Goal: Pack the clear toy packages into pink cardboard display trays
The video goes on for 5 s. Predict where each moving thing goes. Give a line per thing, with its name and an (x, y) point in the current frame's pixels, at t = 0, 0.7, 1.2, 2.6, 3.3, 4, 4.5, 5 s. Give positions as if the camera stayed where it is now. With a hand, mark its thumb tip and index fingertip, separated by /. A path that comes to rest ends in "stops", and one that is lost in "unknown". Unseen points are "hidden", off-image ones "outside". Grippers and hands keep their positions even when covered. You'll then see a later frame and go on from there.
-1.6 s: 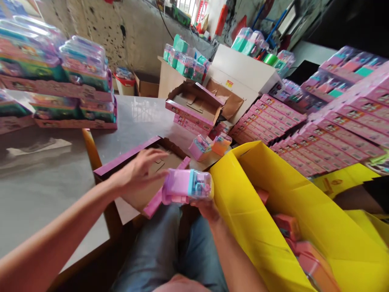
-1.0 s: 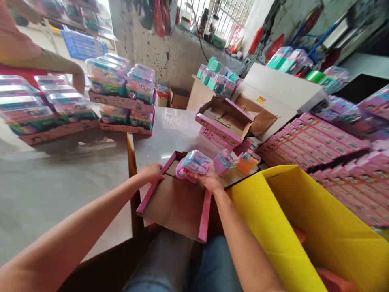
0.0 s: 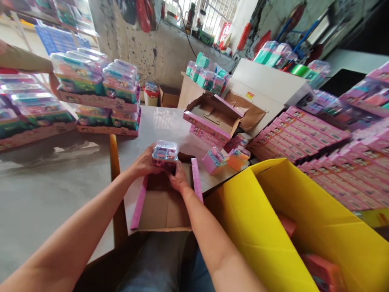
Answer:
pink cardboard display tray: (167, 199) (166, 197) (174, 198) (165, 195) (175, 203) stops
purple toy package with clear lid: (165, 156) (172, 156) (172, 156) (164, 153) (171, 157) stops
purple toy package with clear lid: (215, 159) (215, 159) (215, 159) (215, 159) (207, 163) (197, 170) (184, 171) (185, 173)
left hand: (163, 168)/(158, 145) (161, 166)/(149, 146) (182, 175)/(189, 175) (160, 167)/(151, 160) (211, 188)/(205, 162) (188, 172)/(193, 171) (182, 180)/(184, 165) (177, 162)/(185, 141)
right hand: (165, 169)/(169, 157) (198, 168)/(195, 166) (199, 168)/(195, 166) (176, 161)/(184, 150) (214, 160)/(226, 159) (212, 169)/(206, 154) (192, 181)/(185, 151) (195, 182)/(188, 159)

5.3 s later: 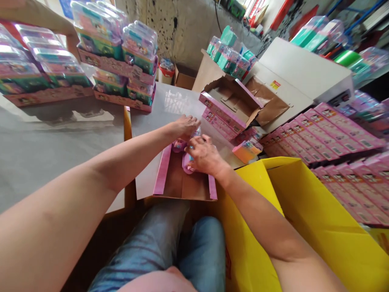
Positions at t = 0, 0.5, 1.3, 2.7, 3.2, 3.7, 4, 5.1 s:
pink cardboard display tray: (184, 178) (184, 178) (184, 178) (184, 178) (184, 178) (180, 160) stops
purple toy package with clear lid: (184, 138) (187, 139) (182, 138) (173, 134) (171, 136) (169, 138) (169, 135) (159, 134)
purple toy package with clear lid: (191, 160) (208, 150) (206, 153) (195, 132) (199, 133) (215, 137) (228, 141) (222, 145)
left hand: (191, 142)/(199, 127) (189, 143)/(199, 128) (187, 143)/(197, 129) (186, 137)/(188, 119) unknown
right hand: (188, 164)/(186, 153) (195, 162)/(191, 160) (206, 161)/(207, 144) (188, 140)/(203, 123) (188, 143)/(215, 131) (211, 141)/(230, 129) (218, 144)/(244, 138) (146, 159)/(148, 162)

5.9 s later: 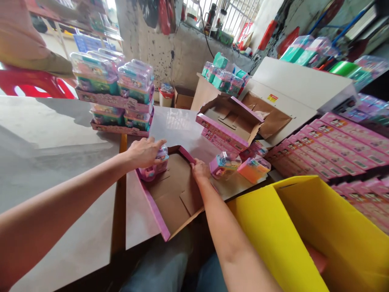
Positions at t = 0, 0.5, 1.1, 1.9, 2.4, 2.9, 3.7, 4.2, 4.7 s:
pink cardboard display tray: (173, 191) (166, 194) (160, 197) (154, 197) (152, 200) (143, 207) stops
purple toy package with clear lid: (154, 161) (157, 157) (157, 157) (157, 157) (157, 157) (159, 160) (154, 156) (159, 158) (166, 160)
purple toy package with clear lid: (224, 165) (224, 165) (224, 165) (222, 159) (195, 159) (185, 163) (180, 162) (187, 159) (194, 156)
right hand: (191, 164)/(192, 163) (193, 163)/(191, 164) (191, 177)/(191, 175) (222, 163)/(230, 150) (199, 165)/(205, 148) (184, 173)/(178, 157) (179, 168)/(174, 160) unknown

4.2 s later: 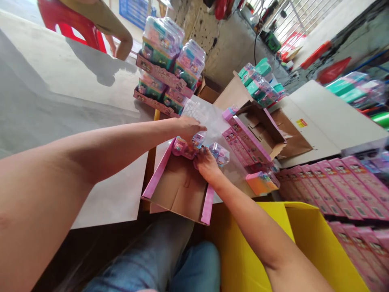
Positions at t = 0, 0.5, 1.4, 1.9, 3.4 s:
pink cardboard display tray: (181, 182) (181, 182) (181, 182) (198, 180) (190, 175)
left hand: (190, 149)/(206, 131) (194, 153)/(209, 133) (195, 153)/(198, 126) (171, 167)/(172, 163) (202, 150)/(205, 142)

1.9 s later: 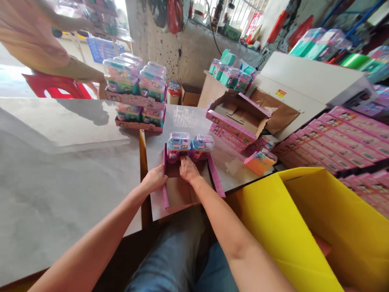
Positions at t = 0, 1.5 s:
left hand: (165, 176)/(166, 172) (188, 151)/(190, 143)
right hand: (181, 167)/(179, 160) (198, 163)/(197, 160)

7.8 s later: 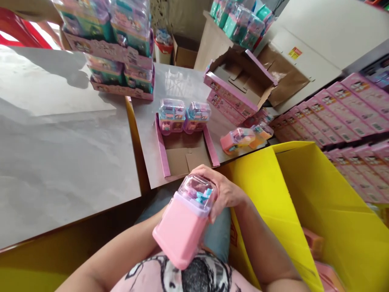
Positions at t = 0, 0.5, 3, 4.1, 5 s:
pink toy package with clear lid: (185, 219) (193, 230) (210, 176) (179, 140) (176, 136)
right hand: (217, 232)/(192, 180) (212, 242)/(199, 197) (221, 200)/(219, 163) (178, 151)/(186, 129) (219, 136)/(234, 124)

